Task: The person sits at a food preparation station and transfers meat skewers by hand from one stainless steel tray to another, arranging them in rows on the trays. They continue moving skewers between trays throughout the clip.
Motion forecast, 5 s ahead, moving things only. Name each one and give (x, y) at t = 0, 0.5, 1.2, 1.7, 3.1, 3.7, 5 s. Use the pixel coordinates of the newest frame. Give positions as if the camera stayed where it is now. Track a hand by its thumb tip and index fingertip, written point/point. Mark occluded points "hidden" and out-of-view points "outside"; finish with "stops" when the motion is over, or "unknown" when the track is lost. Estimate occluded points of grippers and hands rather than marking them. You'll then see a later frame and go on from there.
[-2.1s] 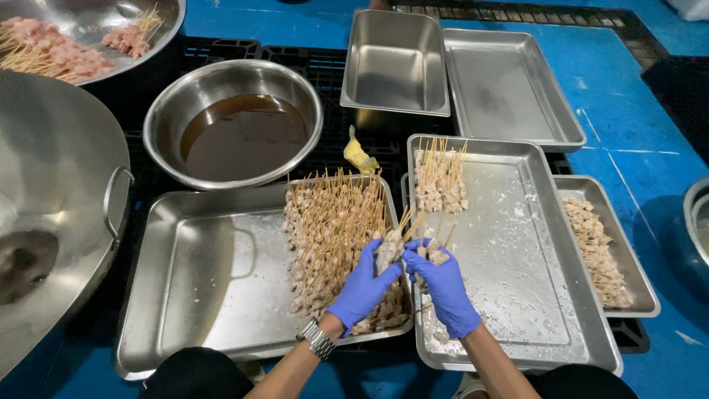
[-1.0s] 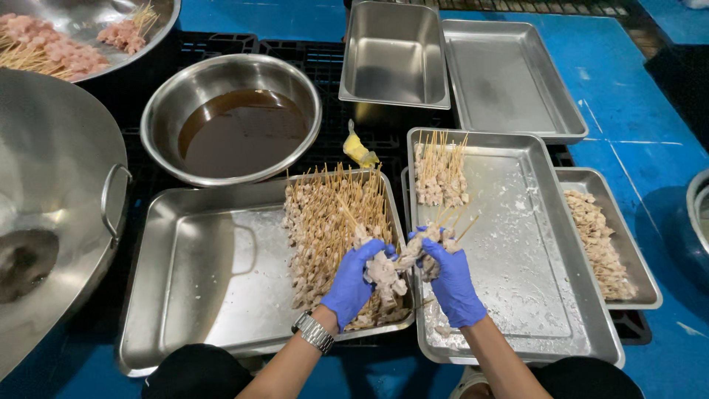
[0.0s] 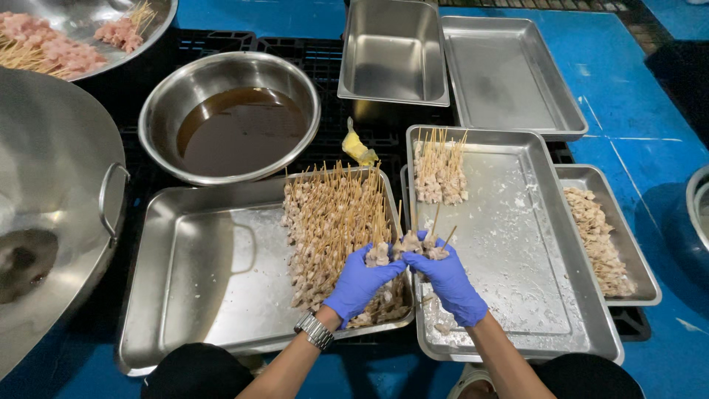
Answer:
bunch of pale meat skewers: (408, 248) (406, 253) (468, 256) (460, 257) (417, 253) (415, 250) (405, 256)
left hand: (399, 265)/(388, 247) (396, 260)/(393, 252) (396, 259)/(402, 256) (393, 256)/(399, 244) (401, 261)/(400, 243) (389, 250)/(393, 237) (393, 250)/(392, 244)
right hand: (408, 254)/(409, 240) (415, 247)/(415, 238) (456, 253)/(454, 253) (445, 246)/(443, 246) (415, 249)/(415, 240) (426, 243)/(421, 237) (401, 261)/(403, 245)

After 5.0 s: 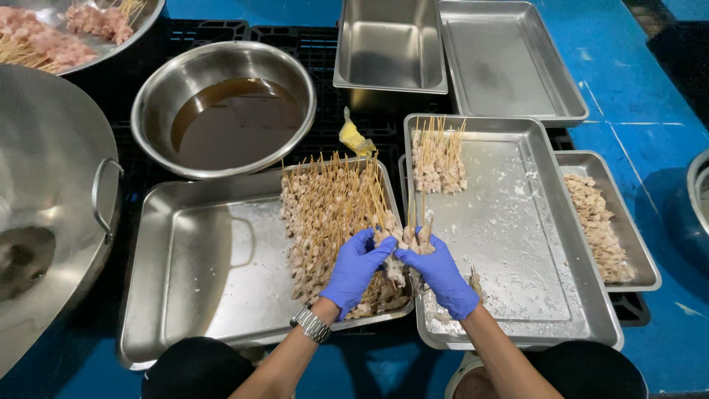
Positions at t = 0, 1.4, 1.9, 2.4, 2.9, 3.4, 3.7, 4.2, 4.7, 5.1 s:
bunch of pale meat skewers: (403, 246) (404, 244) (403, 242) (407, 244) (408, 244) (407, 244) (404, 247) (399, 245) (395, 245) (448, 234)
single meat skewer: hidden hidden hidden hidden hidden (416, 280) (388, 383) stops
left hand: (391, 241)/(390, 235) (399, 254)/(396, 244) (395, 248)/(397, 237) (401, 256)/(400, 247) (398, 254)/(399, 244) (391, 242)/(394, 235) (384, 237)/(390, 230) (368, 227)/(376, 219) (380, 239)/(387, 231) (396, 235)/(396, 224)
right hand: (400, 251)/(402, 235) (406, 249)/(406, 236) (403, 251)/(404, 234) (413, 243)/(414, 236) (412, 241)/(411, 235) (406, 242)/(406, 232) (406, 241)/(404, 237) (407, 238)/(401, 231) (395, 245)/(394, 233) (443, 217)/(437, 223)

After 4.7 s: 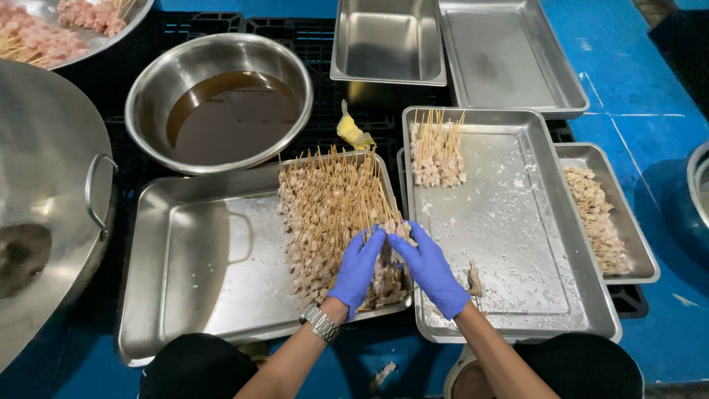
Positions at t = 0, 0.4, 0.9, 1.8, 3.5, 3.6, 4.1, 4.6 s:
bunch of pale meat skewers: (393, 239) (447, 228) (451, 224) hidden (215, 216) (221, 213) (250, 215) (234, 220)
left hand: (378, 234)/(385, 225) (394, 229)/(394, 218) (429, 224)/(425, 214) (294, 209)/(304, 212) (207, 177)/(223, 181) (208, 179)/(224, 183) (215, 186)/(231, 186) (207, 205)/(226, 208)
right hand: (394, 240)/(392, 227) (442, 211)/(435, 217) (435, 233)/(441, 227) (311, 231)/(317, 208) (254, 205)/(260, 191) (259, 203)/(266, 190) (272, 201)/(279, 190) (281, 224)/(289, 216)

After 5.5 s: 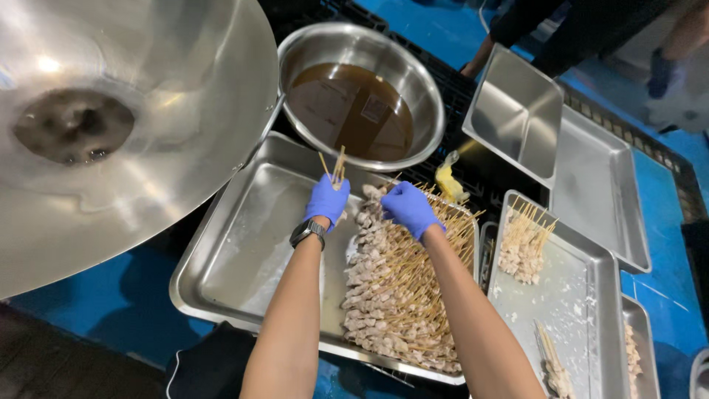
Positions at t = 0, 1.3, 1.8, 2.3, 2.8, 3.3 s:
bunch of pale meat skewers: (337, 191) (374, 193) (361, 201) (358, 198) (367, 195) (371, 195)
left hand: (355, 172)/(341, 177) (387, 171)/(379, 169) (356, 184)/(354, 168) (348, 199)/(355, 182) (354, 192)/(358, 173) (360, 192)/(360, 168)
right hand: (381, 196)/(383, 200) (361, 202)/(370, 204) (341, 206)/(371, 196) (345, 198)/(379, 186) (363, 195)/(382, 192) (363, 191)/(379, 195)

